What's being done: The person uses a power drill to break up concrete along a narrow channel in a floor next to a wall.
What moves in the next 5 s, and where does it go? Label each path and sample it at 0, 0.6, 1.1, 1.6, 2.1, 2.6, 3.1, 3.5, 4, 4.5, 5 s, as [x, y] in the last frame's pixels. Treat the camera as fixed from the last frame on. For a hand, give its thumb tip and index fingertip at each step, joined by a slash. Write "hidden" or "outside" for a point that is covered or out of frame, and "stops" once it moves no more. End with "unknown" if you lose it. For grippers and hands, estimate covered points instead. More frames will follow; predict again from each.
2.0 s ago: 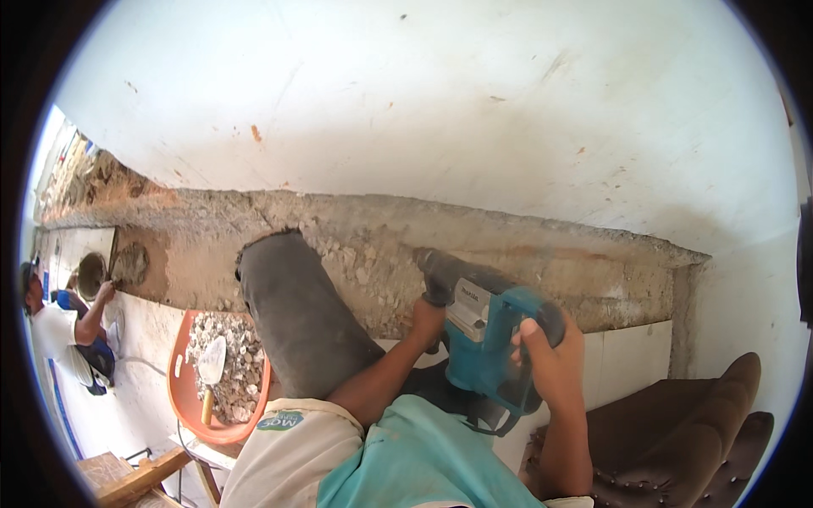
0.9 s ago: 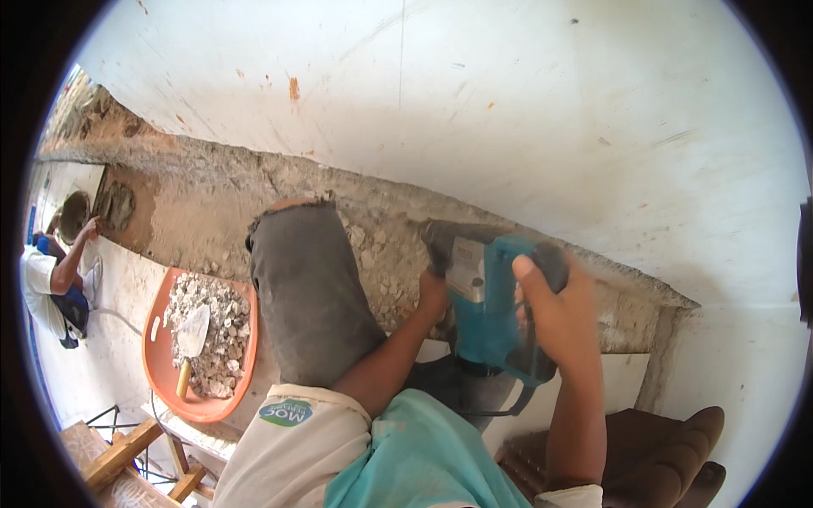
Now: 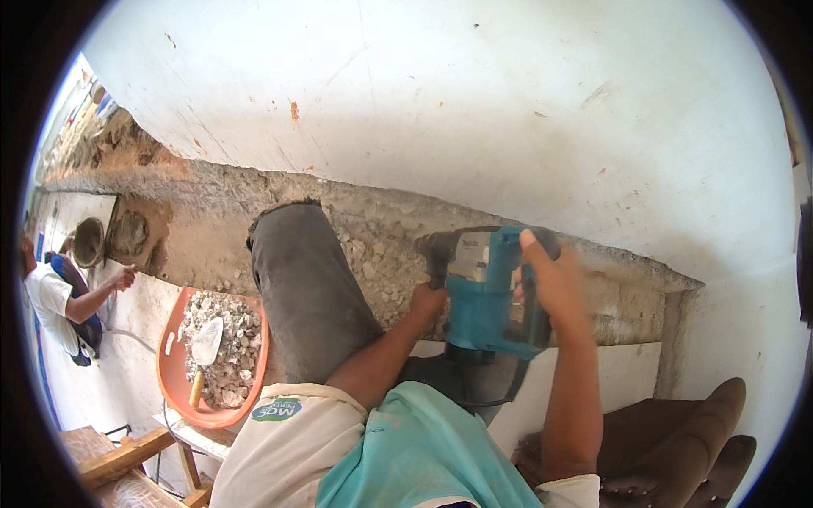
teal and black rotary hammer drill: [489, 282] [479, 320] [443, 312] [485, 306] [508, 325] [489, 312] [494, 293] [504, 284] [507, 280] [509, 296] [514, 302]
left hand: [448, 291]/[446, 297] [451, 304]/[448, 301] [447, 309]/[449, 308] [455, 294]/[451, 300] [479, 329]/[475, 328] [470, 315]/[471, 310] [477, 309]/[473, 305] [481, 304]/[473, 308] [479, 301]/[470, 305] [486, 315]/[477, 317] [474, 325]/[461, 325]
right hand: [521, 237]/[522, 254] [485, 353]/[510, 338] [425, 343]/[463, 327] [505, 278]/[514, 284] [542, 285]/[547, 289] [516, 254]/[552, 231] [529, 225]/[561, 203] [531, 218]/[561, 195] [531, 212]/[561, 188] [535, 232]/[570, 232] [530, 237]/[554, 242]

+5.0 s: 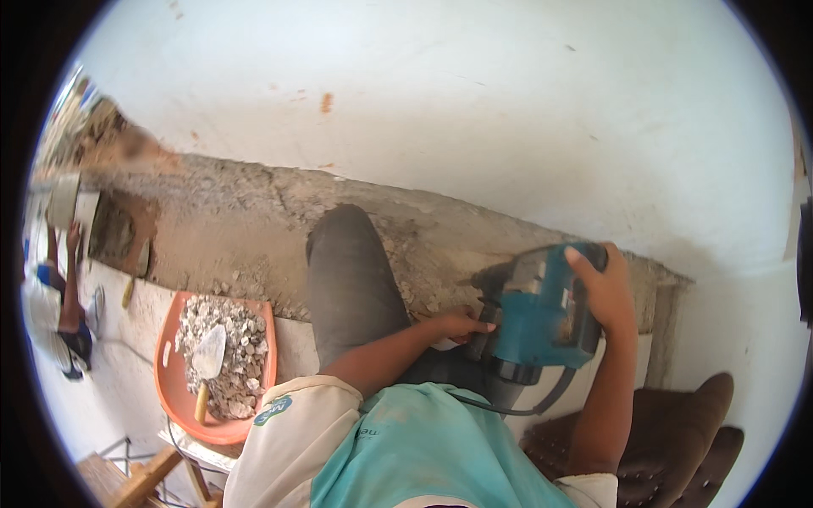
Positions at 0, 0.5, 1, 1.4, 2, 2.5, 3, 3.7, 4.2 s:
teal and black rotary hammer drill: [540, 307] [549, 309] [514, 338] [513, 343] [531, 361] [514, 361] [516, 362] [498, 352] [479, 361]
left hand: [494, 326]/[478, 325] [509, 316]/[506, 320] [494, 327]/[492, 332] [492, 328]/[490, 333] [504, 324]/[501, 315] [490, 323]/[491, 312] [490, 327]/[490, 315] [468, 324]/[470, 321] [462, 338]/[467, 346]
right hand: [572, 253]/[587, 255] [579, 262]/[596, 246] [524, 313]/[564, 279] [531, 324]/[538, 316] [541, 415]/[552, 402] [521, 420]/[533, 407] [519, 421]/[533, 409] [514, 407]/[527, 390] [500, 420]/[521, 392]

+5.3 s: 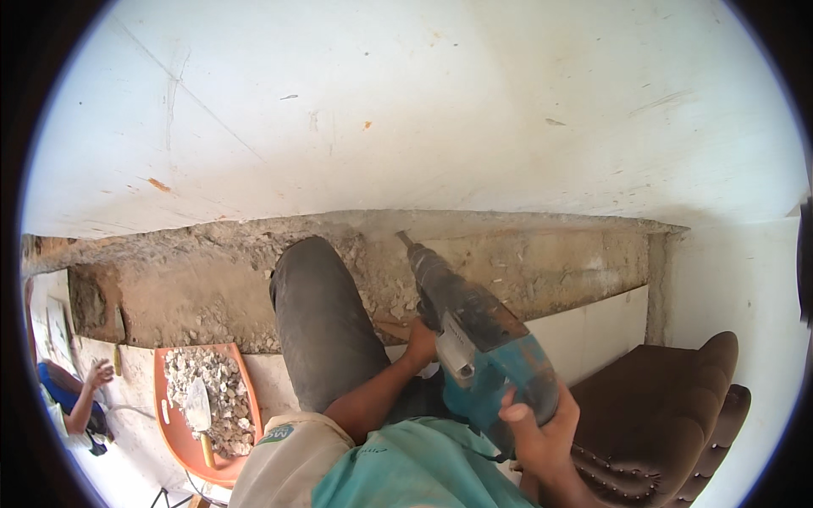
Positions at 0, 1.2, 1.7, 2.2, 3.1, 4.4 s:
teal and black rotary hammer drill: [483, 340] [478, 336] [489, 397] [484, 386] [494, 363] [505, 366]
left hand: [452, 323]/[447, 318] [447, 309]/[437, 306] [458, 343]/[457, 326] [453, 337]/[453, 322] [451, 323]/[446, 306] [460, 329]/[454, 326]
right hand: [507, 406]/[521, 393] [515, 359]/[518, 349] [512, 481]/[523, 451] [491, 481]/[510, 454] [522, 435]/[532, 421] [560, 414]/[552, 399]

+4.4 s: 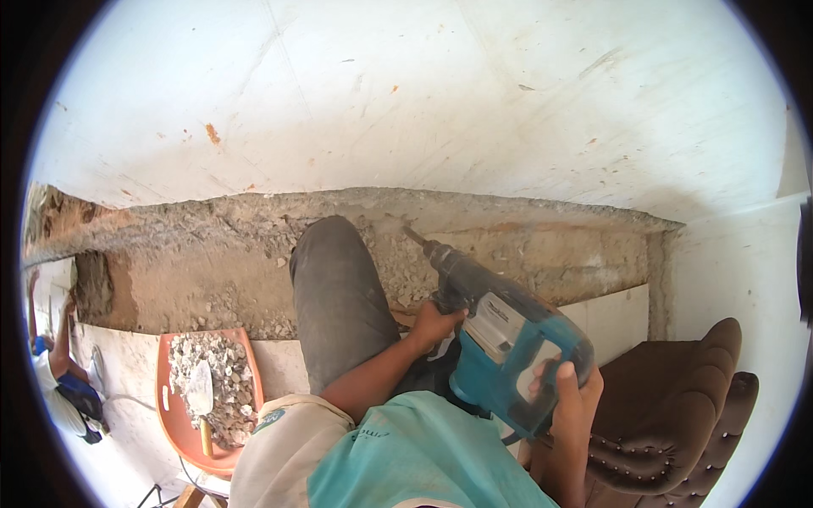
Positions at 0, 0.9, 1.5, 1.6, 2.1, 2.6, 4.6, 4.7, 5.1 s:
teal and black rotary hammer drill: [508, 337] [512, 329] [509, 320] [511, 317] [494, 303] [499, 316] [517, 294] stops
left hand: [464, 311]/[458, 311] [464, 301]/[458, 302] [463, 293]/[458, 296] [464, 294]/[460, 298] [452, 282]/[449, 286] [456, 295]/[452, 295] [468, 290]/[456, 288] [468, 290]/[456, 287] [461, 291]/[447, 286]
right hand: [565, 361]/[556, 356] [584, 345]/[566, 345] [583, 330]/[567, 332] [583, 326]/[567, 327] [542, 299]/[539, 297] [549, 325]/[545, 321] [592, 275]/[575, 290] [592, 275]/[575, 290] [582, 282]/[563, 293]

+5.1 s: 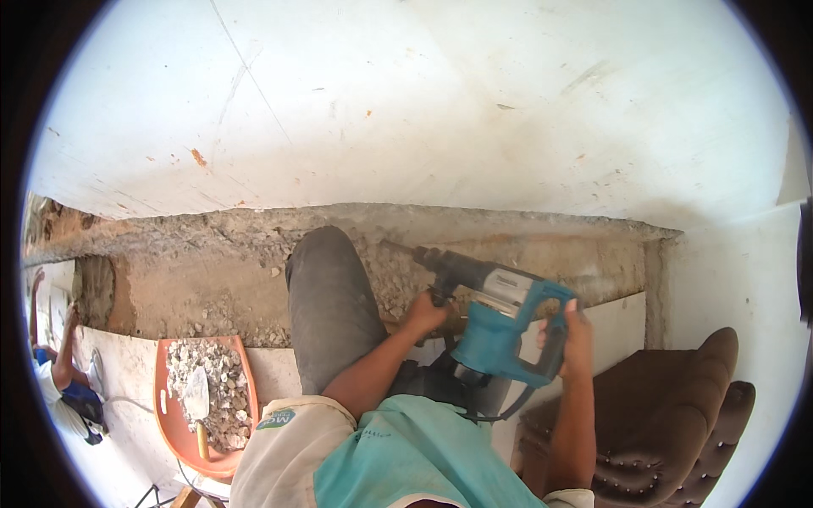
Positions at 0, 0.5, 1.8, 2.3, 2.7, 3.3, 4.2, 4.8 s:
teal and black rotary hammer drill: [503, 309] [484, 357] [494, 323] [510, 302] [511, 290] [503, 283] [480, 351] [466, 336]
left hand: [452, 304]/[439, 299] [446, 322]/[438, 318] [456, 303]/[446, 299] [459, 298]/[447, 292] [458, 294]/[446, 287] [455, 289]/[445, 282] [446, 321]/[441, 316] [439, 308]/[438, 301]
right hand: [571, 299]/[552, 310] [529, 389]/[529, 374] [550, 337]/[544, 334] [578, 290]/[566, 300] [583, 275]/[567, 286] [570, 258]/[558, 274] [517, 378]/[522, 364] [480, 380]/[497, 366]

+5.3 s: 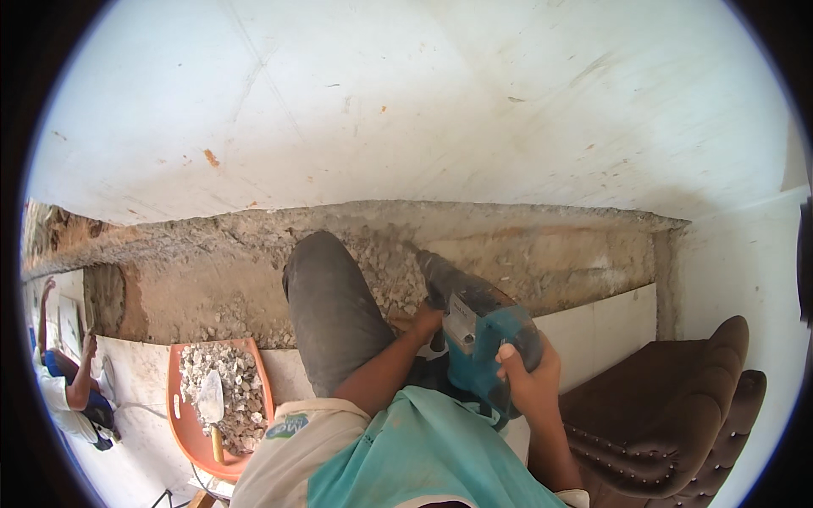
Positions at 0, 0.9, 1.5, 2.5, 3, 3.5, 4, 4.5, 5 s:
teal and black rotary hammer drill: [476, 328] [483, 376] [477, 367] [474, 344] [487, 354] [471, 373] [428, 372] [414, 347] [431, 321]
left hand: [451, 305]/[450, 300] [459, 338]/[457, 318] [448, 331]/[445, 314] [437, 313]/[434, 293] [450, 320]/[446, 301] [435, 328]/[426, 306] [427, 307]/[426, 310] [413, 292]/[424, 295] [413, 287]/[423, 284]
right hand: [501, 346]/[509, 340] [501, 471]/[519, 437] [491, 455]/[513, 422] [496, 411]/[510, 393] [522, 417]/[526, 396] [501, 460]/[517, 421] [429, 484]/[469, 439] [397, 468]/[439, 419] [413, 410]/[445, 369]

